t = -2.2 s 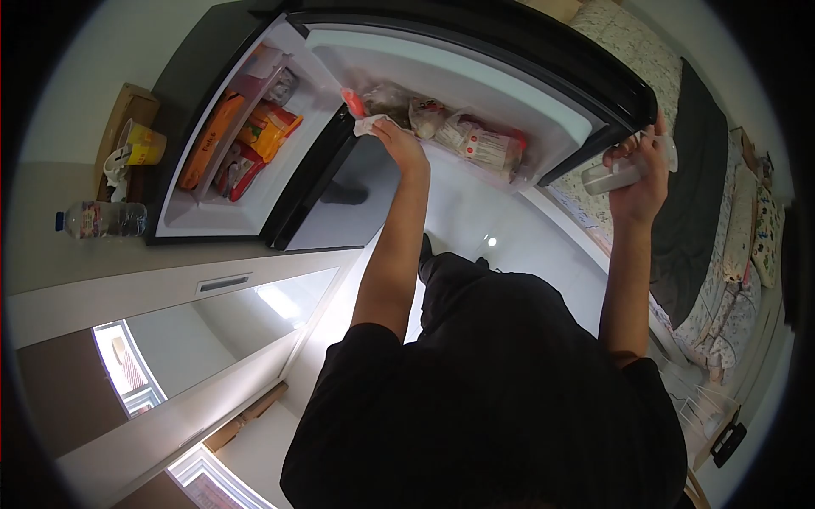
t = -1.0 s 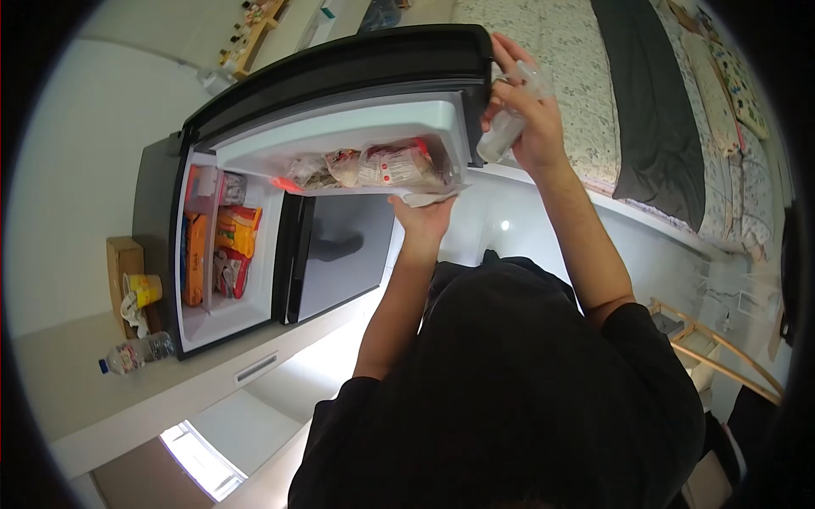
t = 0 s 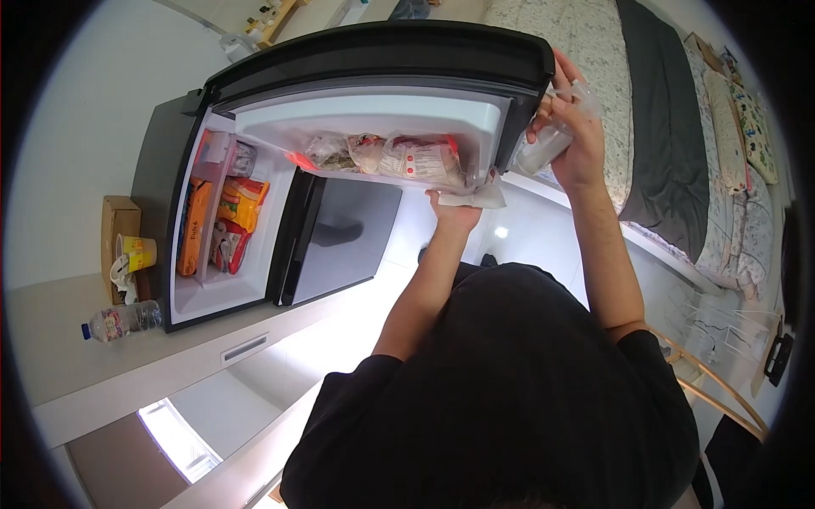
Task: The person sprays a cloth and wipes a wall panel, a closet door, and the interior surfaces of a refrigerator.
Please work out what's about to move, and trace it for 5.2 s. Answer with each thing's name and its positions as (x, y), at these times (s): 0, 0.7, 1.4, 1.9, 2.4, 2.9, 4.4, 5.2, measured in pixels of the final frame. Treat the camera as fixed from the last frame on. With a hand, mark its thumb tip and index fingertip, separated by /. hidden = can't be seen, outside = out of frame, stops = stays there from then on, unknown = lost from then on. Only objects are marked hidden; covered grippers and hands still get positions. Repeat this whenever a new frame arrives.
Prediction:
clear spray bottle: (551, 137) (544, 151) (320, 253) (236, 302) (247, 289) (283, 245) (262, 270) (267, 358)
white wiping cloth: (474, 196) (352, 191) (291, 290) (280, 317) (280, 304) (252, 299) (232, 278) (248, 262)
left hand: (420, 173)/(445, 148) (323, 192)/(344, 162) (285, 294)/(291, 281) (279, 317)/(289, 308) (282, 303)/(293, 296) (268, 296)/(277, 294) (281, 283)/(260, 267) (276, 351)/(269, 347)
right hand: (557, 103)/(553, 54) (559, 113)/(551, 64) (306, 257)/(300, 249) (222, 304)/(227, 296) (233, 293)/(242, 285) (269, 251)/(275, 238) (257, 274)/(251, 261) (268, 270)/(254, 264)

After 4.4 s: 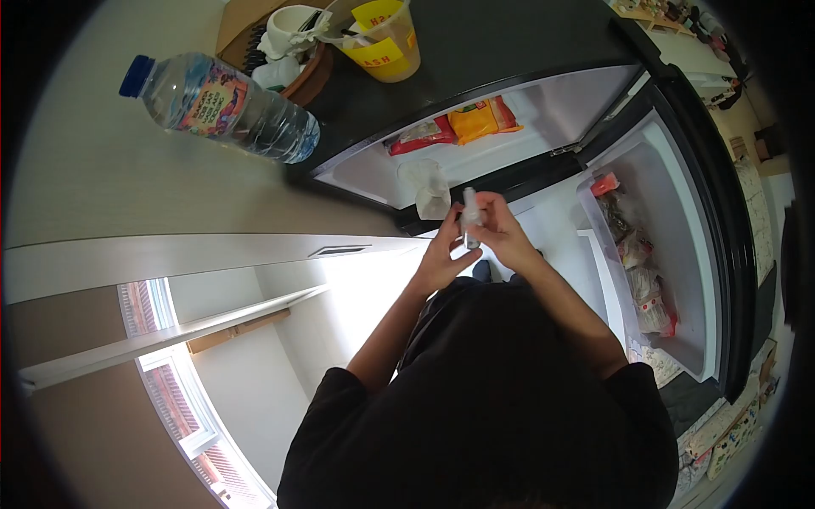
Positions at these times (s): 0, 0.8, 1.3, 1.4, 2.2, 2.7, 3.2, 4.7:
clear spray bottle: (471, 220) (376, 296) (374, 292) (372, 290) (379, 278) (380, 275) (394, 268) (386, 279)
white wiping cloth: (429, 190) (427, 168) (341, 173) (331, 173) (468, 166) (509, 152) (553, 124) (562, 89)
left hand: (478, 252)/(460, 206) (396, 300)/(387, 285) (398, 298)/(389, 285) (394, 296)/(385, 280) (405, 279)/(395, 262) (404, 279)/(396, 262) (419, 277)/(410, 255) (411, 283)/(403, 267)
right hand: (471, 224)/(472, 200) (436, 194)/(427, 173) (353, 178)/(347, 152) (341, 181)/(338, 148) (466, 195)/(466, 165) (513, 163)/(512, 144) (565, 116)/(563, 107) (576, 107)/(565, 92)

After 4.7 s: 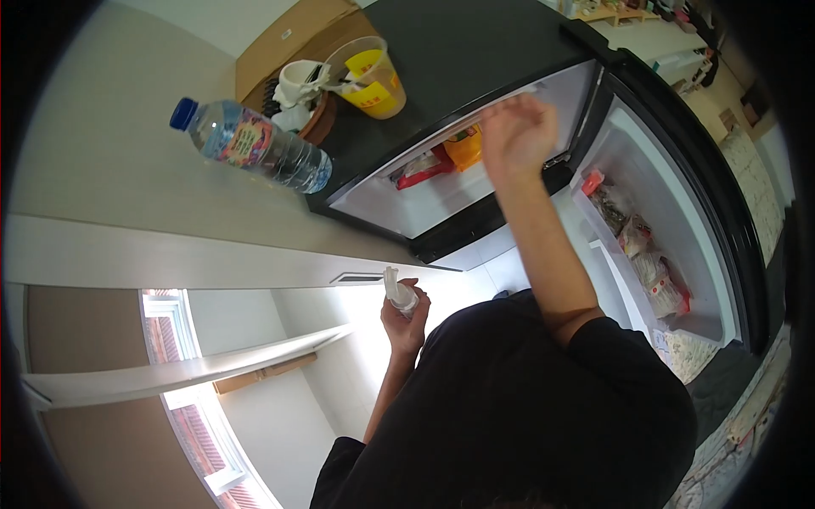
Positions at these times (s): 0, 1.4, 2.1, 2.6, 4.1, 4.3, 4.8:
clear spray bottle: (400, 294) (370, 316) (371, 323) (372, 314) (390, 278) (386, 283) (385, 284)
white wiping cloth: (522, 97) (377, 198) (332, 215) (413, 218) (449, 195) (503, 175) (463, 189)
left hand: (424, 296)/(415, 282) (397, 306)/(381, 296) (393, 313)/(378, 305) (397, 305)/(383, 296) (417, 274)/(405, 263) (411, 276)/(399, 266) (410, 279)/(398, 269)
right hand: (538, 110)/(525, 99) (377, 253)/(367, 203) (339, 256)/(339, 202) (402, 246)/(405, 217) (459, 229)/(449, 200) (507, 201)/(506, 167) (467, 228)/(461, 195)

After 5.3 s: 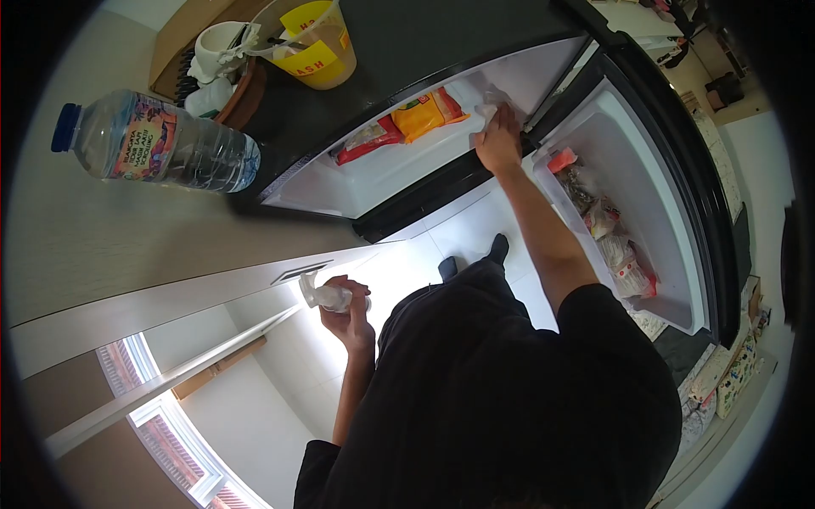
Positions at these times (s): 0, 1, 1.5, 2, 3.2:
clear spray bottle: (330, 296) (325, 299) (322, 298) (326, 299) (352, 283)
white wiping cloth: (490, 112) (500, 115) (492, 122) (423, 150) (535, 279)
left hand: (358, 288)/(343, 277) (354, 291)/(338, 280) (350, 288)/(335, 277) (353, 291)/(339, 279) (382, 281)/(369, 267)
right hand: (482, 132)/(497, 107) (492, 132)/(497, 116) (515, 131)/(512, 123) (434, 182)/(427, 159) (543, 267)/(536, 265)

